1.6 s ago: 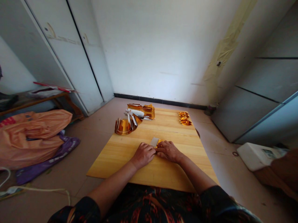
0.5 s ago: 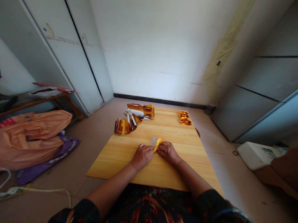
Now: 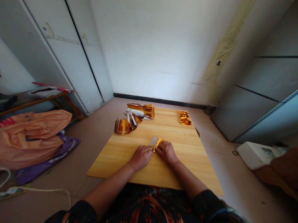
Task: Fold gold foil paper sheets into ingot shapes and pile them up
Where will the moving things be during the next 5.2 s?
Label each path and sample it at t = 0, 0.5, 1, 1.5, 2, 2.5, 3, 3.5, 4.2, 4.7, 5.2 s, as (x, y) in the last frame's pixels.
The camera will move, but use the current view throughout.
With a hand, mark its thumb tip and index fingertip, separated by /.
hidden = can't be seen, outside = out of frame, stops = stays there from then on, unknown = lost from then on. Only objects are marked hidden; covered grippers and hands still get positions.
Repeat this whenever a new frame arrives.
left hand: (152, 153)/(154, 155) (151, 153)/(153, 155) (149, 154)/(154, 153) (150, 154)/(155, 153) (152, 153)/(154, 154) (152, 153)/(155, 153) (152, 153)/(154, 154) (152, 153)/(155, 154) (150, 147)/(151, 149) (150, 148)/(149, 150) (152, 149)/(151, 149)
right hand: (156, 147)/(159, 151) (156, 146)/(158, 149) (156, 146)/(158, 149) (157, 146)/(158, 149) (157, 146)/(158, 149) (159, 145)/(159, 147) (158, 149)/(159, 148) (162, 148)/(159, 147) (156, 152)/(156, 155) (158, 149)/(158, 151) (158, 150)/(159, 152)

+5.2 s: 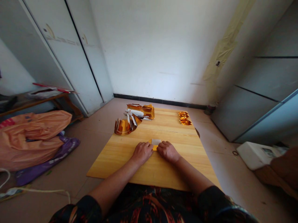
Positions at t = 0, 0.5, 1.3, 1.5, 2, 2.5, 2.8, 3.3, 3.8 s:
right hand: (158, 150)/(159, 152) (158, 150)/(158, 150) (158, 148)/(158, 149) (157, 147)/(158, 148) (157, 146)/(158, 146) (157, 146)/(158, 147) (157, 146)/(158, 147) (160, 144)/(160, 146) (159, 147)/(159, 145)

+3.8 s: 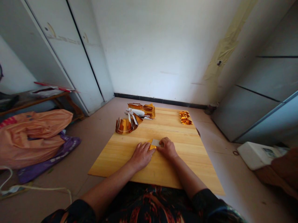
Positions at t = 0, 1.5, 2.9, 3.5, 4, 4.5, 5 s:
left hand: (151, 154)/(155, 149) (148, 147)/(150, 149) (151, 153)/(150, 151) (149, 151)/(150, 151) stops
right hand: (159, 146)/(160, 145) (158, 155)/(155, 151) (155, 151)/(154, 152) (153, 148)/(154, 149) stops

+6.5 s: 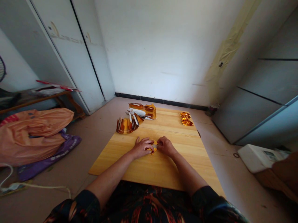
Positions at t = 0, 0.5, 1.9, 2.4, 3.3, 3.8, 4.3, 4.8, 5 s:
gold foil paper sheet: (154, 147) (154, 147) (153, 149) (157, 147) (156, 146) (157, 144) (159, 143) stops
left hand: (150, 151)/(153, 151) (149, 151)/(153, 152) (152, 151)/(152, 147) (152, 151)/(157, 147) (151, 147)/(154, 146) (153, 146)/(155, 144) (155, 146)/(157, 143) (155, 144)/(156, 144) (155, 143)/(157, 146)
right hand: (159, 147)/(158, 145) (159, 143)/(160, 141) (153, 155)/(153, 156) (160, 150)/(160, 152) (158, 151)/(159, 152) (160, 147)/(160, 148) (162, 145)/(162, 147) stops

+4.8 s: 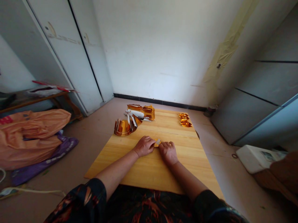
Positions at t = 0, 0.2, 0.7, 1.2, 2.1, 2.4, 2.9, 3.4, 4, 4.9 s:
left hand: (153, 146)/(155, 145) (153, 145)/(155, 148) (154, 145)/(156, 145) (153, 143)/(156, 141) (155, 142)/(156, 139) (155, 142)/(156, 139) (155, 140)/(156, 139) (155, 139)/(157, 139) (156, 140)/(156, 139) (152, 143)/(155, 144)
right hand: (160, 147)/(160, 148) (162, 147)/(162, 149) (164, 146)/(163, 148) (164, 146)/(164, 147) (166, 144)/(167, 145) (166, 143)/(167, 145) (166, 143)/(166, 144) (167, 142)/(166, 143) (166, 143)/(166, 143) (164, 143)/(163, 144)

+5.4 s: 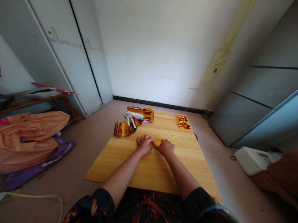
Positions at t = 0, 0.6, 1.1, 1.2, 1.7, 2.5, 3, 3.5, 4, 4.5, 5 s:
gold foil paper sheet: (157, 143) (157, 144) (160, 145) (159, 145) (156, 144) (154, 144) (159, 143) (160, 143) (160, 144) (161, 144) (164, 144)
left hand: (152, 145)/(154, 145) (151, 145)/(154, 145) (153, 145)/(157, 143) (152, 145)/(157, 143) (151, 145)/(156, 142) (150, 145)/(155, 142) (148, 146)/(156, 142) (152, 148)/(158, 146) (153, 147)/(158, 146) (160, 145)/(160, 146) (163, 144)/(163, 145)
right hand: (155, 145)/(162, 143) (162, 147)/(162, 145) (169, 147)/(168, 146) (169, 145)/(167, 144) (160, 145)/(157, 145) (153, 145)/(158, 142) (162, 146)/(164, 144) (159, 144)/(164, 142) (163, 143)/(165, 144) (164, 143)/(166, 143) (168, 144)/(168, 141)

